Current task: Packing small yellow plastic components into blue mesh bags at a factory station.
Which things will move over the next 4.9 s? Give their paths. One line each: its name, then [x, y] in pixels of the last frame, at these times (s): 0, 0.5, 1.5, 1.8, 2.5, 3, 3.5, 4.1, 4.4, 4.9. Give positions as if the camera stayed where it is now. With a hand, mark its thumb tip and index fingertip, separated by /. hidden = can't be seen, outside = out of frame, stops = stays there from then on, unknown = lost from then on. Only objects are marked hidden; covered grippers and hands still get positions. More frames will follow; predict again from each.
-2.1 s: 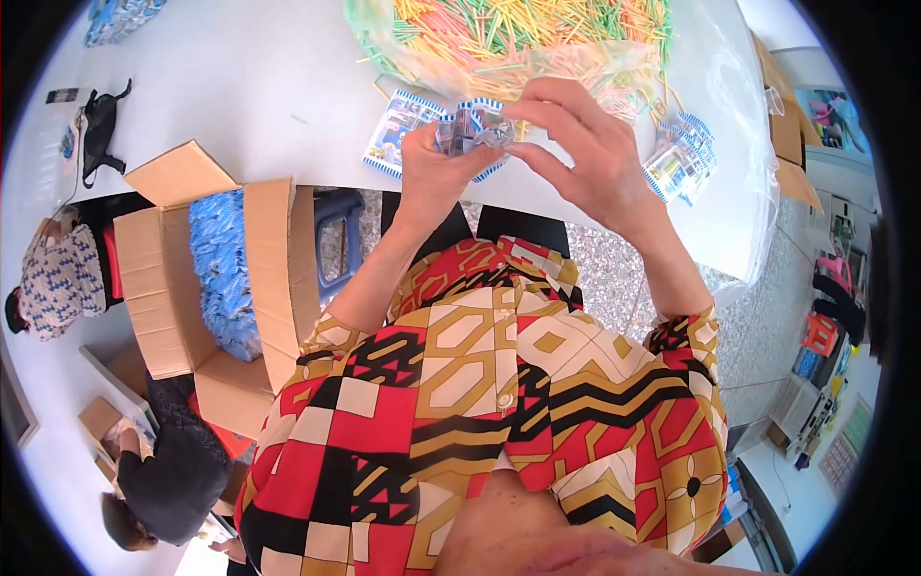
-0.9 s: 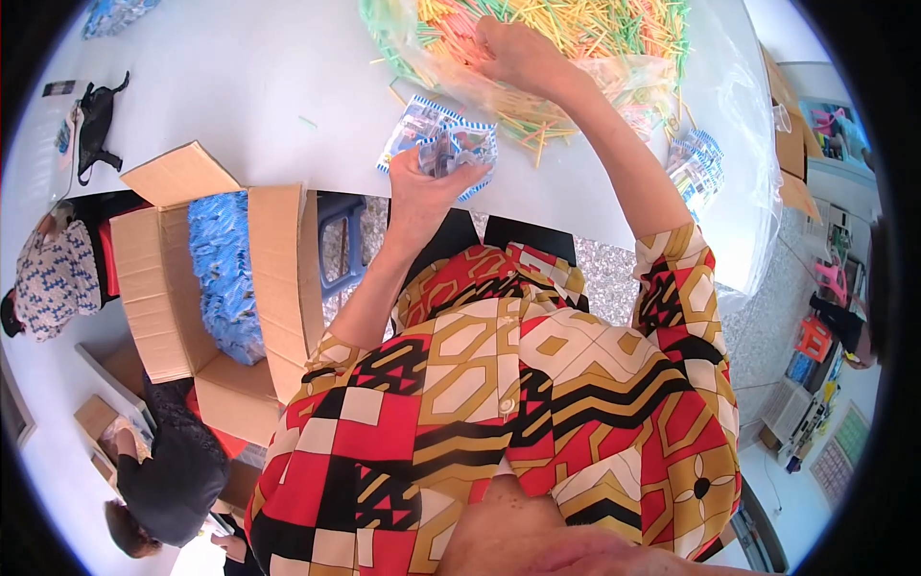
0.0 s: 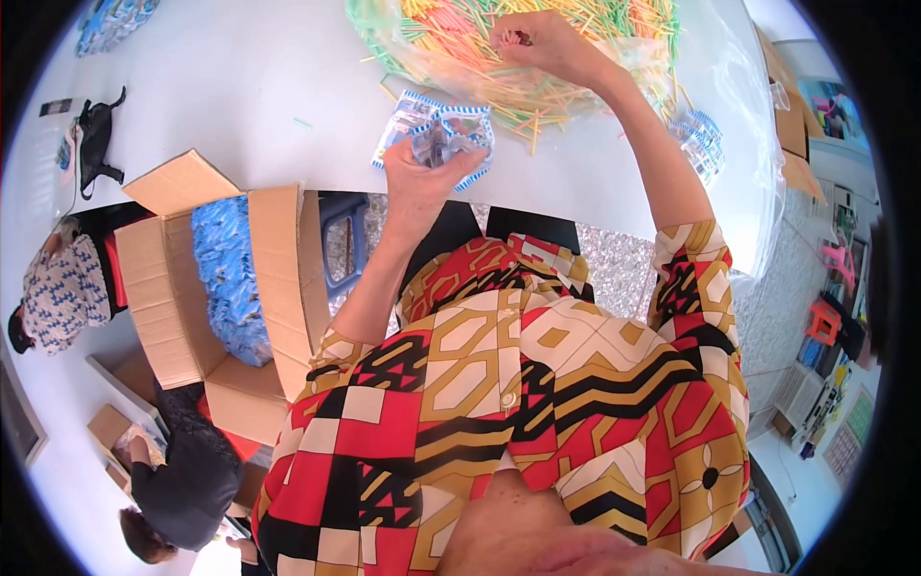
blue and white striped packet: [465, 137] [479, 134] [517, 151] [514, 148] [589, 128] [657, 162] [658, 160] [666, 165] stops
blue and white striped packet: [429, 141] [441, 140] [478, 148] [478, 145] [489, 136] [498, 138] [497, 138] [497, 146] [508, 153] [493, 161]
bunch of pink sticks: [508, 39] [606, 92] [561, 127] [533, 138] hidden hidden hidden hidden hidden hidden
left hand: [478, 152]/[466, 136] [490, 153]/[476, 131] [511, 162]/[506, 149] [515, 160]/[512, 143] [517, 154]/[517, 148] [508, 137]/[522, 139] [515, 150]/[516, 141] [511, 155]/[506, 144] [520, 167]/[514, 158] [506, 176]/[499, 165]
right hand: [505, 42]/[513, 43] [597, 90]/[595, 87] [540, 142]/[538, 135] [542, 141]/[527, 106] [620, 135]/[616, 115] [675, 167]/[677, 158] [675, 154]/[688, 142] [531, 159]/[539, 138] [538, 154]/[544, 144] [534, 183]/[529, 173]

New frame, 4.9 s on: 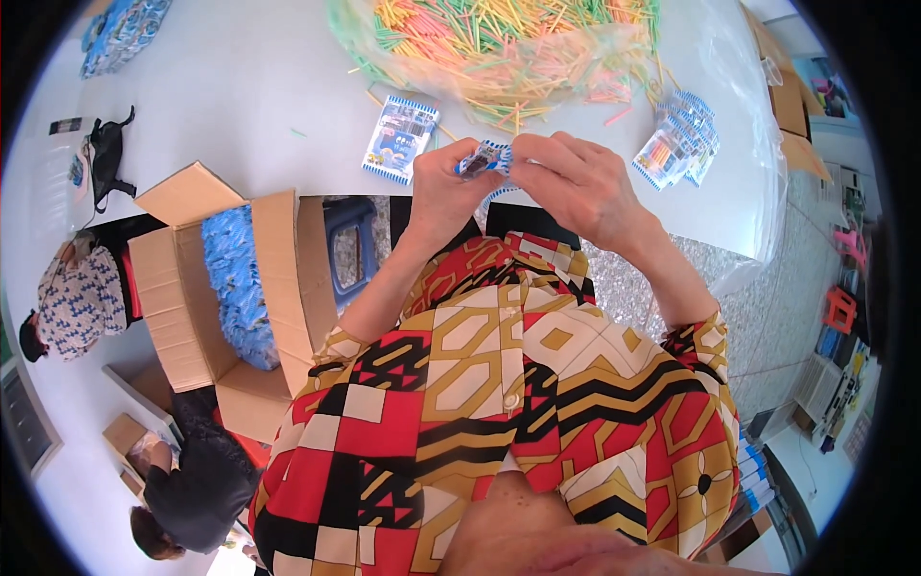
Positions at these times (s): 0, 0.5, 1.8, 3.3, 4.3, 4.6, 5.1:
blue and white striped packet: [489, 158] [504, 158] [490, 154] [495, 162] [513, 165] [518, 164] [524, 164]
blue and white striped packet: hidden [475, 159] [451, 155] [453, 158] [474, 161] [482, 160] [492, 161]
bunch of yellow sticks: hidden hidden hidden [587, 110] [592, 109] [598, 120] [599, 137]
single pale yellow stick: hidden hidden hidden [577, 94] [586, 107] [645, 81] [620, 103]
left hand: [504, 173]/[496, 162] [516, 168]/[515, 159] [498, 156]/[495, 150] [503, 167]/[499, 151] [519, 168]/[515, 156] [527, 170]/[523, 161] [535, 172]/[532, 162]
right hand: [530, 178]/[523, 168] [545, 157]/[533, 144] [525, 10]/outside [564, 103]/[561, 116] [581, 97]/[566, 92] [631, 66]/[603, 55] [620, 74]/[575, 68]

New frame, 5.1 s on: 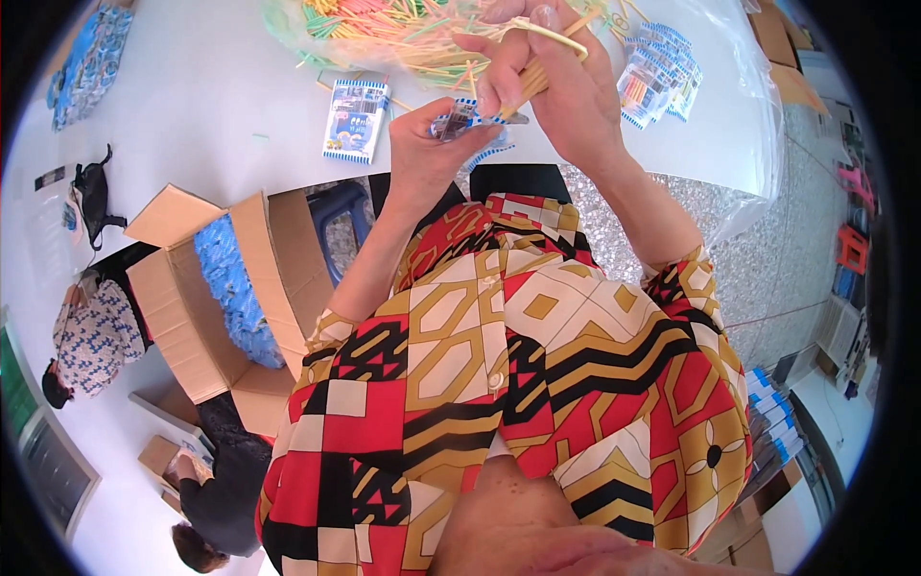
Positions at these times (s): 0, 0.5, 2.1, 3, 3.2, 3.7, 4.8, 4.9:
blue and white striped packet: [478, 124] [490, 118] [492, 102] [477, 89] [467, 89] [469, 97] [382, 85] [381, 87]
blue and white striped packet: [443, 127] [447, 127] [459, 119] [438, 106] [423, 106] [421, 119] [335, 112] [332, 115]
bunch of yellow sticks: [534, 78] [527, 75] [527, 84] [493, 58] [485, 96] [478, 77] [397, 88] [400, 90]
single pale yellow stick: [550, 36] [547, 50] [536, 55] [527, 61] [552, 2] hidden hidden hidden
left hand: [490, 130]/[486, 120] [499, 135]/[492, 124] [498, 123]/[489, 110] [488, 106]/[484, 90] [476, 107]/[471, 90] [479, 117]/[475, 98] [388, 97]/[378, 80] [384, 99]/[374, 81]
right hand: [542, 5]/[490, 11] [536, 16]/[496, 19] [534, 14]/[491, 16] outside outside outside [498, 103]/[492, 85] [476, 97]/[483, 80]

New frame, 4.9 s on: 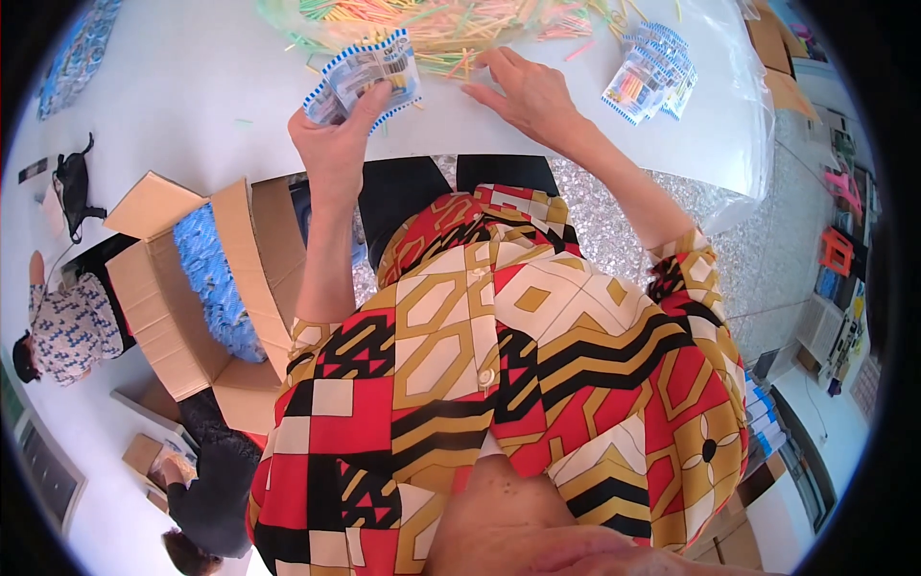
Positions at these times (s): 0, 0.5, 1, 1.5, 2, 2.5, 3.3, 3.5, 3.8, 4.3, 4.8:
blue and white striped packet: [383, 75] [402, 81] [447, 92] [455, 100] [456, 96] [459, 87] [607, 93] [613, 93] stops
blue and white striped packet: [325, 102] [348, 104] [396, 111] [401, 120] [408, 118] [402, 108] [446, 103] [448, 100] [455, 97] [465, 116] [438, 128]
bunch of yellow sticks: [397, 79] [417, 79] [466, 76] [480, 86] [478, 85] [472, 95] [604, 96] [610, 94] stops
few orange and pink sticks: hidden [462, 60] [507, 35] [493, 43] [491, 63] hidden hidden hidden hidden hidden hidden
left hand: [381, 88]/[371, 69] [404, 96]/[395, 80] [445, 108]/[439, 89] [453, 117]/[451, 92] [455, 114]/[453, 92] [453, 107]/[448, 86] [446, 83]/[466, 88] [455, 92]/[465, 93] [476, 102]/[473, 99] [471, 119]/[469, 108] [452, 121]/[447, 112]
right hand: [470, 89]/[478, 72] [464, 63]/[479, 65] [524, 26]/[511, 12] [521, 46]/[510, 36] [502, 66]/[491, 57] [508, 68]/[495, 48] [636, 88]/[632, 76] [642, 82]/[650, 67] [537, 89]/[538, 49] [487, 106]/[478, 99] [474, 121]/[450, 113]

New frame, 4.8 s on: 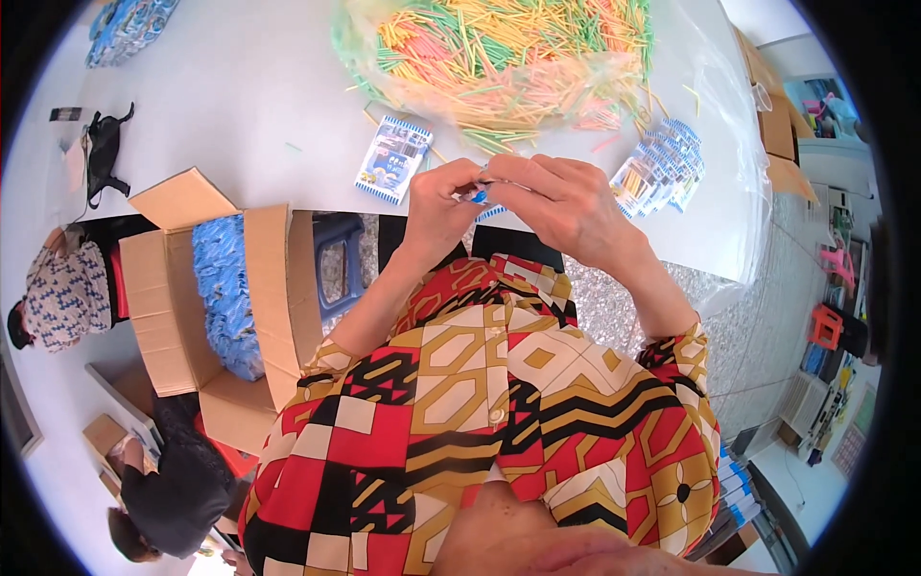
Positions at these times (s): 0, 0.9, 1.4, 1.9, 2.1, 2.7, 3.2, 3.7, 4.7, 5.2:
blue and white striped packet: [482, 197] [462, 161] [475, 164] [470, 167] [475, 167] [470, 172] [476, 176] [489, 183] [495, 189] [494, 191]
bunch of green sticks: hidden hidden hidden [501, 39] [525, 34] [560, 41] [565, 69] [582, 106] [539, 158] [533, 169]
left hand: [491, 192]/[489, 183] [471, 163]/[466, 163] [485, 168]/[472, 176] [479, 172]/[477, 169] [482, 173]/[481, 169] [480, 175]/[480, 166] [482, 179]/[482, 172] [503, 187]/[499, 182] [504, 189]/[483, 192] [499, 193]/[472, 196]
right hand: [517, 197]/[500, 187] [508, 50]/[514, 37] [511, 43]/[513, 38] [503, 47]/[515, 38] [515, 37]/[527, 31] [552, 34]/[535, 26] [559, 38]/[542, 41] [580, 54]/[554, 78] [519, 167]/[504, 147] [521, 177]/[510, 149]

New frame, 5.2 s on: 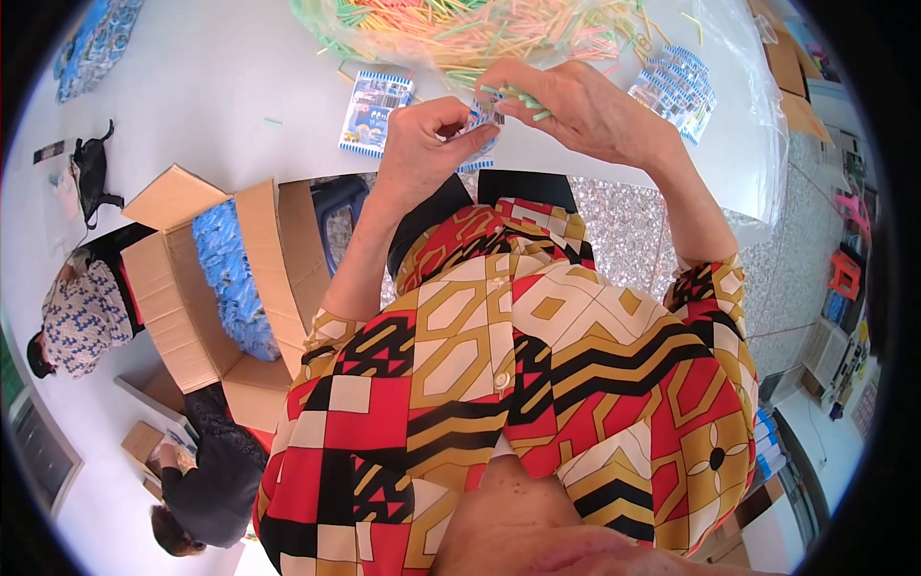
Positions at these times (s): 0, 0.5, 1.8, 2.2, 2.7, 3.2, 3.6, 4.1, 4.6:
blue and white striped packet: [481, 130] [493, 138] [500, 113] [505, 115] [500, 118] [502, 109] [506, 110] [502, 118] [490, 109]
bunch of green sticks: [518, 99] [529, 105] [526, 50] [532, 52] [513, 52] [524, 45] [533, 45] [525, 54] [506, 69]
left hand: [488, 131]/[460, 139] [497, 137]/[483, 138] [507, 119]/[484, 122] [508, 124]/[490, 120] [507, 118]/[490, 122] [509, 112]/[489, 113] [511, 116]/[498, 108] [505, 118]/[498, 114] [494, 105]/[492, 94]
right hand: [506, 110]/[488, 81] [522, 114]/[499, 90] outside/[479, 18] [525, 2]/[476, 25] [495, 40]/[464, 42] [510, 4]/[478, 28] [521, 3]/[493, 24] [520, 15]/[479, 27] [492, 54]/[458, 51]

